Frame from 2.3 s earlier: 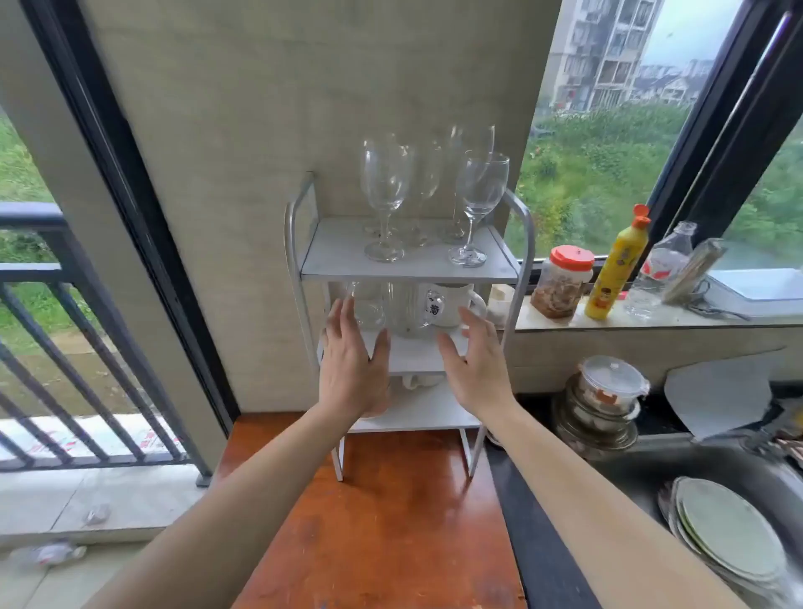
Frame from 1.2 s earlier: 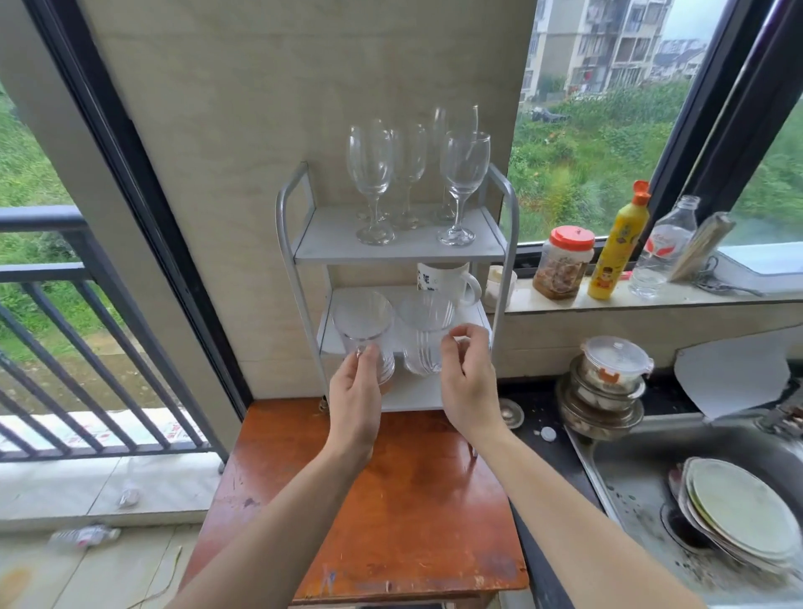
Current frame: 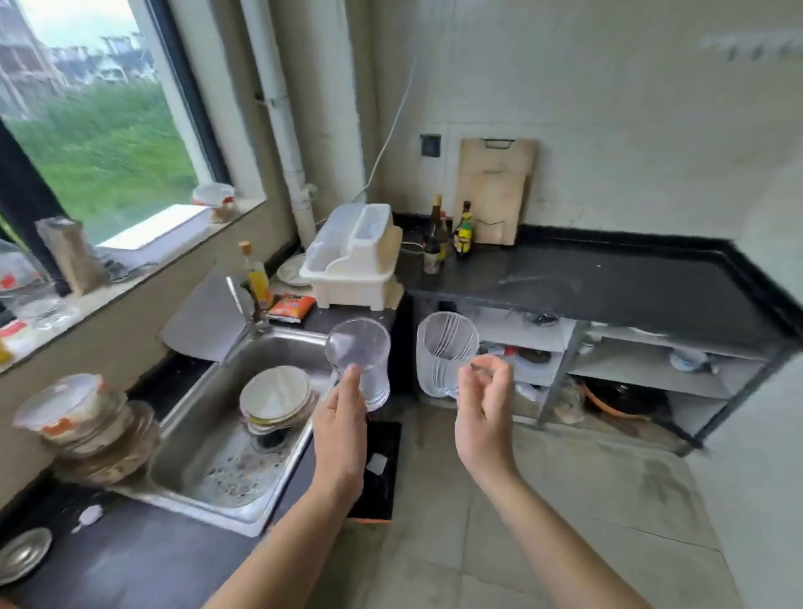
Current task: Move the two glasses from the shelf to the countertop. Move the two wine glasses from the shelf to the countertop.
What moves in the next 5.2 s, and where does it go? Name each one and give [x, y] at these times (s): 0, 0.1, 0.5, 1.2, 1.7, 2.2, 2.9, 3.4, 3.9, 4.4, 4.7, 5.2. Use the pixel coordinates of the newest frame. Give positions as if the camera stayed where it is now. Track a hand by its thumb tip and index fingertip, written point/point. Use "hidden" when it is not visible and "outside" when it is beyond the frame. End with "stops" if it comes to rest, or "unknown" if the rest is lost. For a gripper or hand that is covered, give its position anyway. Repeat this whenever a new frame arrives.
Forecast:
flared clear glass mug: [361, 359] [436, 336] [569, 276] [669, 206] [710, 205] [691, 237] [693, 242] stops
ribbed glass mug: [447, 354] [512, 335] [628, 292] [737, 220] [763, 217] [732, 247] [720, 243] stops
left hand: [358, 367]/[346, 409] [433, 339]/[413, 382] [572, 269]/[548, 305] [666, 198]/[661, 211] [708, 201]/[716, 209] [693, 233]/[696, 237] [699, 230]/[700, 244] [712, 180]/[695, 177] [664, 119]/[651, 99] [558, 147]/[540, 112] [496, 234]/[452, 196] [216, 520]/outside
right hand: [469, 369]/[470, 366] [534, 349]/[538, 346] [647, 303]/[655, 294] [748, 223]/[741, 211] [774, 215]/[769, 210] [743, 243]/[738, 239] [728, 240]/[725, 235] [755, 192]/[758, 190] [695, 121]/[701, 103] [569, 141]/[564, 109] [480, 204]/[460, 154] [255, 391]/[193, 323]

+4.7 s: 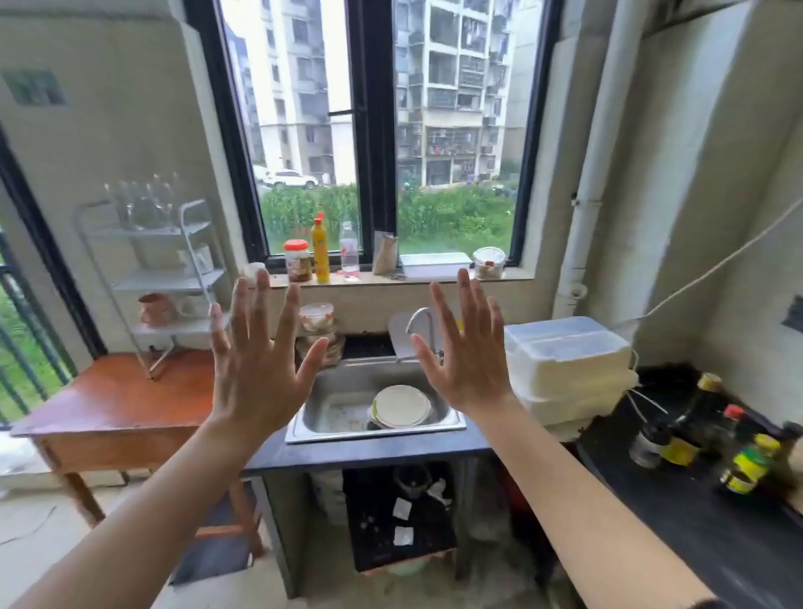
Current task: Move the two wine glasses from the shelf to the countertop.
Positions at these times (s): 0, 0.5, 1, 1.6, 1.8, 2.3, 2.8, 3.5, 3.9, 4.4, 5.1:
slender wine glass: [136, 207] [136, 207] [136, 207] [136, 207] [136, 207] [120, 204] [138, 236] [350, 282] [549, 352] outside hidden
small wine glass: [164, 203] [164, 203] [164, 203] [164, 203] [164, 203] [156, 198] [195, 232] [398, 296] [635, 429] outside hidden
left hand: [320, 339]/[289, 285] [138, 324]/[107, 294] [143, 237]/[117, 214] [116, 196]/[85, 181] [124, 189]/[99, 174] [114, 185]/[101, 187] [136, 220]/[125, 216] [346, 270]/[350, 253] [559, 348]/[565, 321] outside unknown
right hand: [416, 335]/[435, 284] [226, 322]/[236, 280] [199, 239]/[215, 210] [154, 194]/[176, 169] [143, 188]/[165, 168] [136, 189]/[154, 187] [177, 223]/[193, 215] [385, 282]/[401, 259] [613, 409]/[660, 394] unknown

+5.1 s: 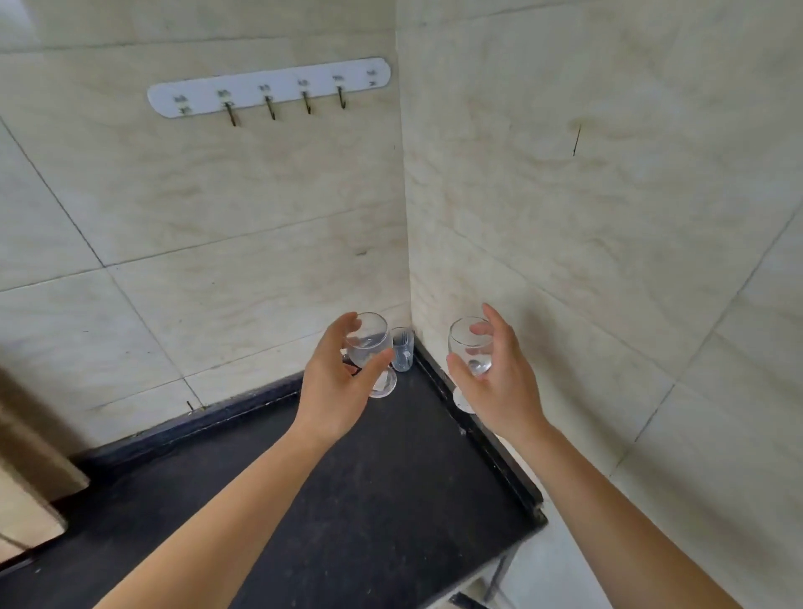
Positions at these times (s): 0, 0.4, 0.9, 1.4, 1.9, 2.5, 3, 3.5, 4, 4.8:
slender wine glass: [369, 347] [391, 351] [394, 370] stops
small wine glass: [472, 353] [461, 349] [426, 366] stops
left hand: [388, 349]/[358, 312] [408, 354]/[389, 325] [402, 369]/[387, 351] [398, 371]/[385, 352] [382, 337]/[368, 326] [62, 396]/outside unknown
right hand: [450, 356]/[481, 303] [444, 350]/[458, 326] [416, 370]/[425, 348] [413, 364]/[424, 345] [416, 331]/[424, 310] [179, 347]/[176, 302] unknown

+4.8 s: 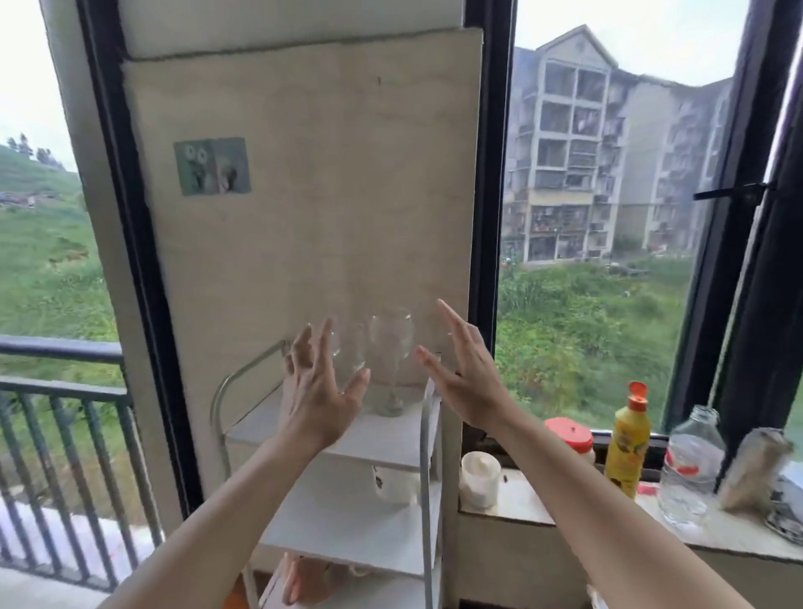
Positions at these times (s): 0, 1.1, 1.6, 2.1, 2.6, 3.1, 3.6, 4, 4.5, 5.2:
slender wine glass: [349, 355] [344, 295] [632, 395] hidden hidden hidden hidden hidden hidden hidden
large wine glass: [390, 352] [448, 280] outside hidden hidden hidden hidden hidden hidden hidden
left hand: [364, 366]/[326, 316] [370, 296]/[321, 263] [679, 421]/[602, 348] unknown
right hand: [415, 348]/[438, 299] [425, 275]/[488, 219] outside unknown

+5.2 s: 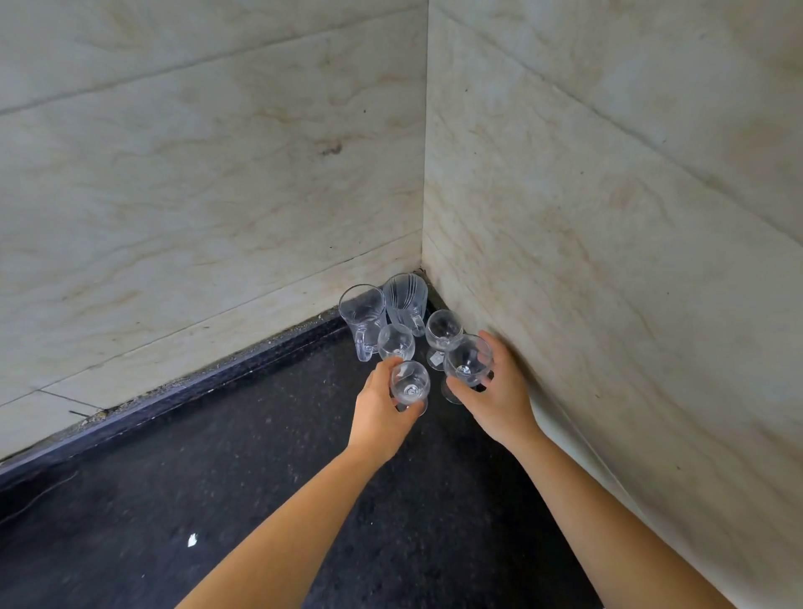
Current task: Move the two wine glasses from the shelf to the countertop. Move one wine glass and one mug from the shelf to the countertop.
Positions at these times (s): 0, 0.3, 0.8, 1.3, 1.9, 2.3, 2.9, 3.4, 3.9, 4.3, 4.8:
slender wine glass: [409, 384] [409, 384] [362, 468] hidden hidden hidden hidden hidden hidden hidden hidden
left hand: [424, 402]/[407, 363] [425, 408]/[398, 365] [69, 211]/[30, 132] unknown
right hand: [447, 379]/[460, 340] [449, 384]/[484, 330] [337, 185]/[387, 105] unknown

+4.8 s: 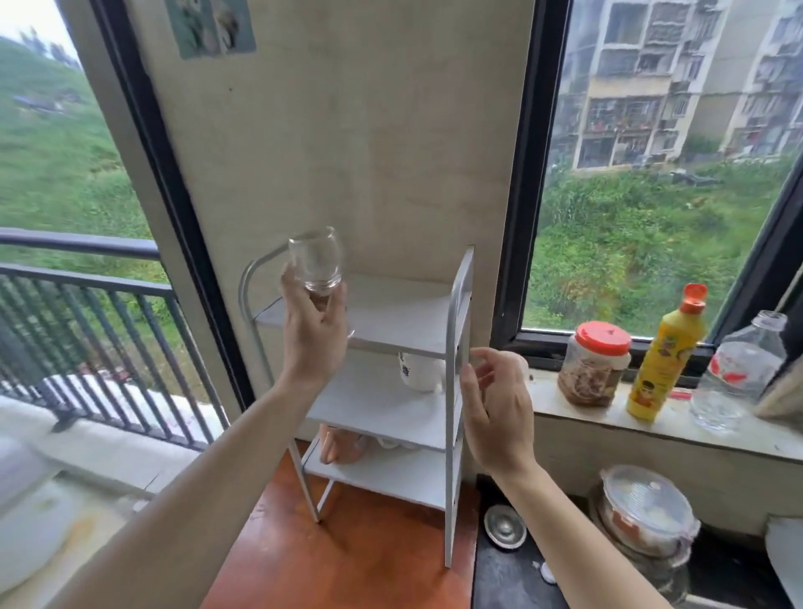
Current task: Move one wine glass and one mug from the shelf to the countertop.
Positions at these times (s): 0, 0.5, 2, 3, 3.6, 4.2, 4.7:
slender wine glass: [317, 270] [291, 360] [350, 479] hidden hidden hidden hidden
white printed ceramic mug: [422, 372] [422, 372] [457, 580] hidden hidden hidden hidden
left hand: [336, 284]/[301, 259] [313, 370]/[296, 343] [364, 503]/[367, 444] unknown
right hand: [468, 366]/[471, 354] [368, 399]/[395, 360] outside/[526, 572] unknown

